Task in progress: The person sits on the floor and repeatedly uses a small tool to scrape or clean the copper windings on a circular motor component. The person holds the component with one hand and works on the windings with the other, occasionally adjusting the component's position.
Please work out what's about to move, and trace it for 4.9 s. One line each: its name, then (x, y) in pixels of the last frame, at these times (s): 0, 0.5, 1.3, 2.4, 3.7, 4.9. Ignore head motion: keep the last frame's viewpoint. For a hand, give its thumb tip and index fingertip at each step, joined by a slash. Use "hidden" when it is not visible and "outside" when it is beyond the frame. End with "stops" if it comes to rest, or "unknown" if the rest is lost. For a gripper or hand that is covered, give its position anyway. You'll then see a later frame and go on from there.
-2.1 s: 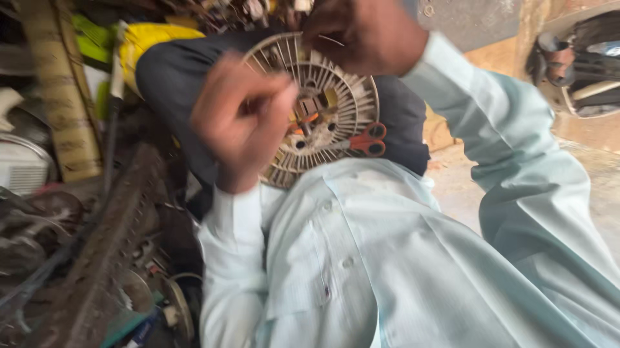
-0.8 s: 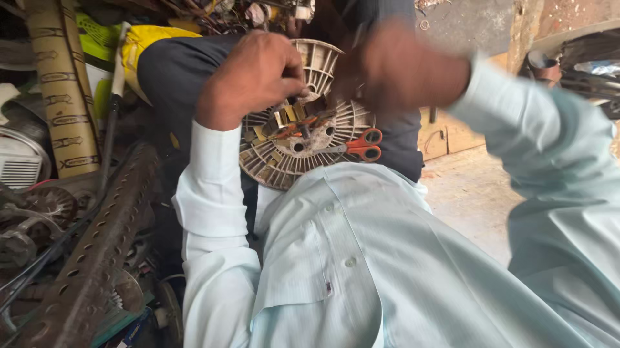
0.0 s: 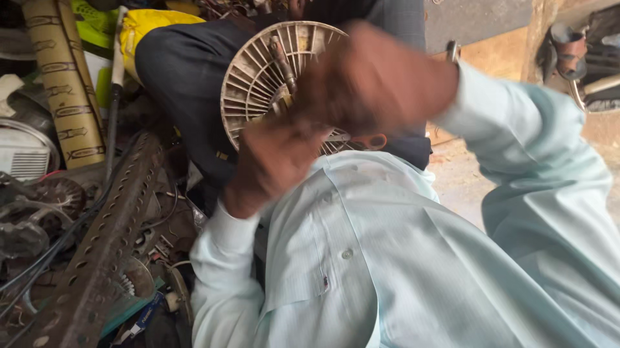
motor stator with shaft and copper windings: (294, 100) (302, 102) (308, 92) (300, 108) (297, 117) (308, 90)
left hand: (315, 138)/(320, 131) (288, 72)/(281, 66) (300, 120)/(292, 120) (304, 134)/(296, 129) (307, 110)/(307, 103) (300, 107)/(286, 103)
right hand: (330, 115)/(326, 108) (340, 161)/(353, 157) (305, 53)/(293, 49) (298, 75)/(288, 74) (345, 65)/(326, 63) (299, 59)/(296, 52)

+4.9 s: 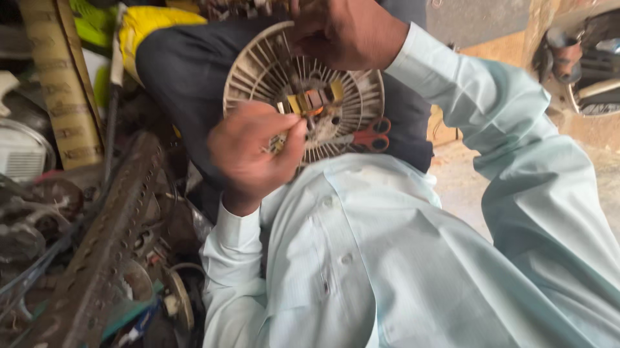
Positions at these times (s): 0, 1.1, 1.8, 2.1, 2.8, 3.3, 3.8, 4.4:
motor stator with shaft and copper windings: (309, 101) (304, 114) (300, 108) (298, 112) (303, 124) (302, 118) (286, 172) (291, 194)
left hand: (300, 117)/(286, 114) (310, 139)/(301, 135) (285, 98)/(268, 96) (300, 135)/(293, 131) (308, 151)/(300, 148) (308, 132)/(292, 120) (285, 180)/(277, 176) (286, 202)/(282, 198)
right hand: (299, 69)/(296, 62) (299, 87)/(291, 88) (305, 44)/(298, 38) (336, 154)/(314, 157) (297, 89)/(287, 89) (326, 128)/(336, 108) (299, 177)/(297, 164) (299, 189)/(295, 186)

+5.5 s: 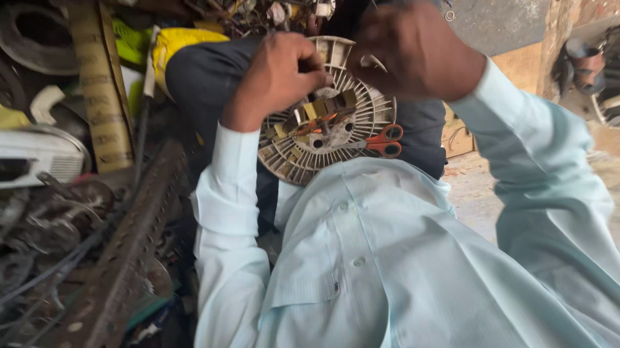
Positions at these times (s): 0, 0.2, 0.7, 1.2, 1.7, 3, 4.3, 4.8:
motor stator with shaft and copper windings: (318, 110) (326, 102) (306, 111) (321, 102) (323, 95) (313, 109) (311, 104) (312, 100)
left hand: (329, 75)/(314, 70) (319, 75)/(313, 69) (324, 81)/(313, 70) (331, 69)/(308, 68) (312, 94)/(299, 89) (328, 68)/(310, 63) (319, 131)/(311, 117) (296, 57)/(285, 55)
right hand: (366, 72)/(363, 67) (356, 165)/(351, 160) (363, 99)/(346, 98) (347, 35)/(349, 31) (332, 27)/(326, 21) (373, 61)/(365, 46) (374, 114)/(374, 108) unknown

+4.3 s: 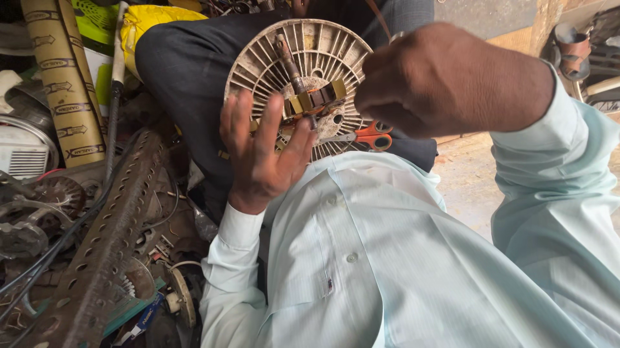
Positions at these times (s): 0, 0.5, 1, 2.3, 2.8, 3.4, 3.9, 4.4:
motor stator with shaft and copper windings: (307, 102) (308, 98) (308, 98) (308, 98) (314, 100) (297, 105) (305, 100) (318, 92)
left hand: (316, 130)/(307, 116) (290, 51)/(279, 48) (311, 47)/(292, 51) (278, 63)/(283, 52) (332, 134)/(324, 128) (315, 59)/(298, 52) (301, 92)/(285, 92) (308, 122)/(302, 118)

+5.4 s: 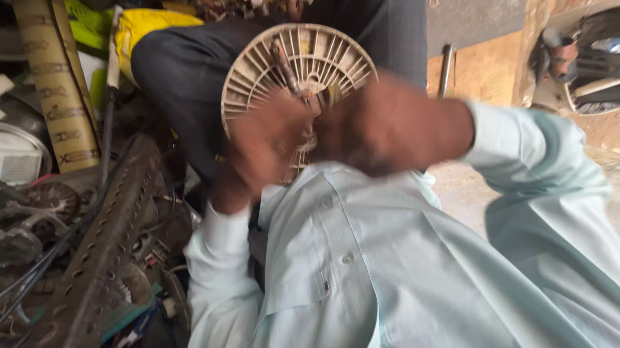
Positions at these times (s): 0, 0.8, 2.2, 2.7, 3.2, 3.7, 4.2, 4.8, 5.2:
motor stator with shaft and copper windings: (307, 102) (314, 103) (298, 107) stops
left hand: (298, 111)/(287, 110) (289, 99)/(279, 99) (272, 124)/(277, 116) (367, 133)/(381, 128) (249, 6)/(256, 20) (276, 29)/(278, 20) (245, 75)/(239, 60) (253, 77)/(248, 65) (261, 79)/(258, 68)
right hand: (352, 153)/(329, 152) (320, 48)/(315, 42) (397, 71)/(395, 57) unknown

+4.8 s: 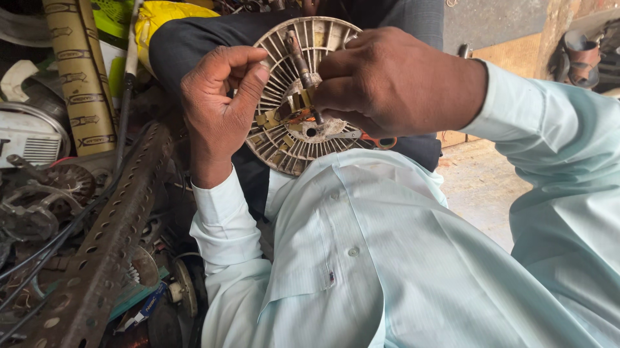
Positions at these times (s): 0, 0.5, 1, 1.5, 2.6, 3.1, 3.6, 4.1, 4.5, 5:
motor stator with shaft and copper windings: (308, 99) (313, 100) (306, 99) (312, 99) (323, 88) (327, 88) (315, 98) (314, 91) (303, 107) (311, 104)
left hand: (266, 66)/(261, 54) (273, 69)/(271, 58) (328, 126)/(322, 120) (326, 69)/(307, 63) (317, 83)/(301, 81) (312, 108)/(305, 112) (329, 125)/(329, 119) (313, 100)/(309, 96) (323, 77)/(310, 64) (326, 66)/(313, 61)
right hand: (337, 115)/(317, 99) (314, 48)/(316, 40) (307, 84)/(299, 74) unknown

